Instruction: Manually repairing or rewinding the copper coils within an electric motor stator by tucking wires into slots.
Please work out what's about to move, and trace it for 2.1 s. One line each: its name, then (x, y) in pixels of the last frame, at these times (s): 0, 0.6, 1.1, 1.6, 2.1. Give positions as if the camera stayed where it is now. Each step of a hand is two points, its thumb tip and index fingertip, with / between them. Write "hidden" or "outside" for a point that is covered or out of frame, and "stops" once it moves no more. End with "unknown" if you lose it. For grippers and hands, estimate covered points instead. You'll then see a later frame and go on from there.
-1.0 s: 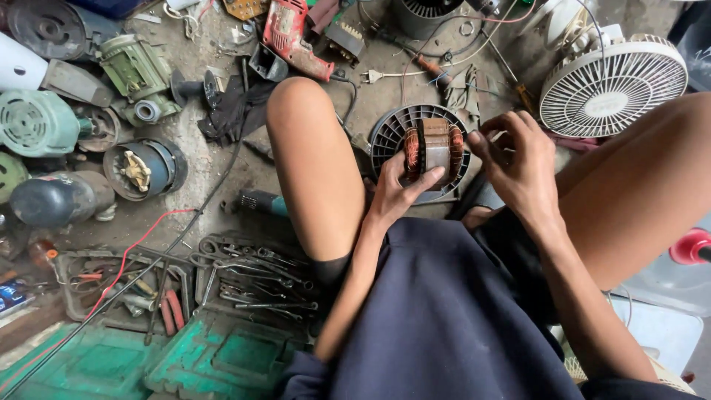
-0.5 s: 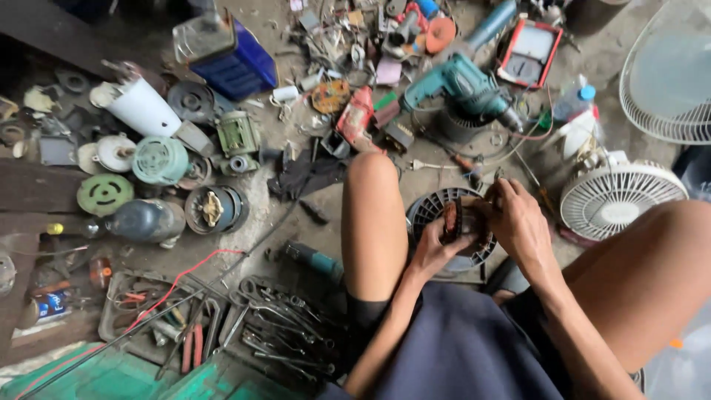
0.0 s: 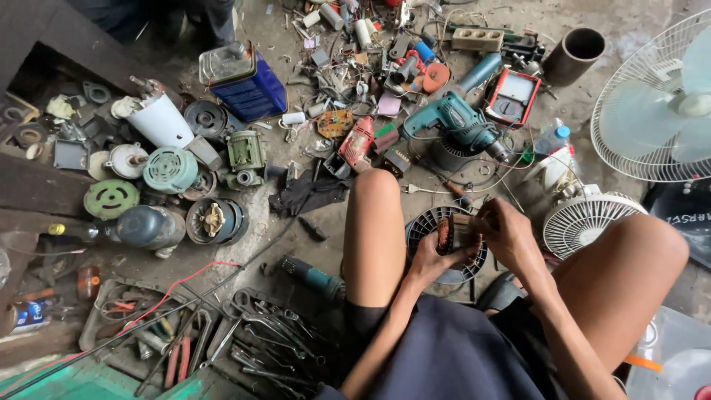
right hand: (472, 224)/(482, 217) (463, 234)/(469, 227) (468, 232)/(479, 232) (464, 227)/(476, 235) (464, 234)/(475, 240)

